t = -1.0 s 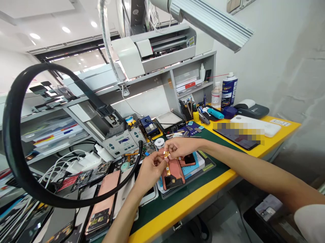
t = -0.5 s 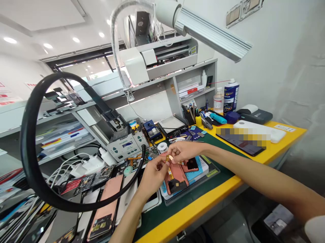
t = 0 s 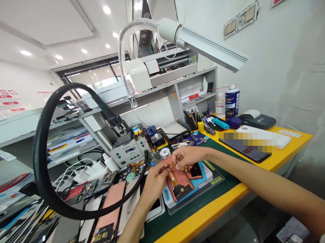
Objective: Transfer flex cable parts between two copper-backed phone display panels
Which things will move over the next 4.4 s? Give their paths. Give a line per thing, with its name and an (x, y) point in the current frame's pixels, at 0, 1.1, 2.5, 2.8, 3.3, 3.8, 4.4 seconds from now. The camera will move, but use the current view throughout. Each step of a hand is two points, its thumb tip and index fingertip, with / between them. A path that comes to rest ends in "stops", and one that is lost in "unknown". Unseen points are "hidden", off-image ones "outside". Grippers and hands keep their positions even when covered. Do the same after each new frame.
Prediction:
left hand: (170, 169)/(174, 172) (174, 171)/(174, 174) (174, 169)/(174, 179) (174, 170)/(175, 179) (174, 169)/(174, 179) (174, 170)/(175, 177) (172, 174)/(175, 169)
right hand: (177, 171)/(177, 167) (176, 171)/(177, 170) (172, 164)/(174, 165) (172, 164)/(174, 166) (172, 165)/(174, 166) (182, 174)/(183, 173) (181, 172)/(184, 172)

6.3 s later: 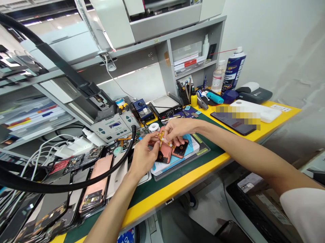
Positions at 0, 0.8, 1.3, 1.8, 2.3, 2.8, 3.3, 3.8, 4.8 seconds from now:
left hand: (159, 141)/(161, 135) (160, 142)/(161, 137) (162, 144)/(161, 132) (161, 141)/(160, 132) (159, 139)/(160, 139) (160, 138)/(159, 140) (160, 138)/(159, 138) (161, 142)/(162, 143) (160, 143)/(162, 148)

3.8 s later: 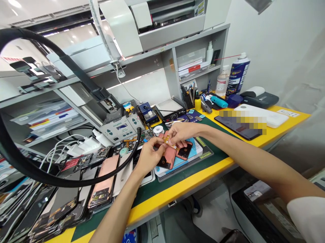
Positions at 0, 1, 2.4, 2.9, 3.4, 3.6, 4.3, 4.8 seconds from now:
left hand: (165, 144)/(166, 145) (164, 145)/(166, 150) (164, 147)/(167, 152) (165, 147)/(168, 151) (164, 146)/(169, 150) (164, 146)/(169, 149) (166, 145)/(165, 149) (167, 145)/(166, 149)

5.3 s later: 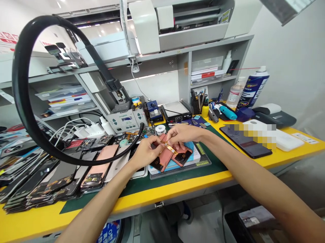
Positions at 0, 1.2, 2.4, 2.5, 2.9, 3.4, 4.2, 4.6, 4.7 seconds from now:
right hand: (170, 145)/(169, 146) (167, 147)/(168, 146) (165, 147)/(168, 147) (166, 146)/(168, 147) (165, 146)/(167, 147) (165, 149)/(168, 150) (168, 151)/(171, 152) stops

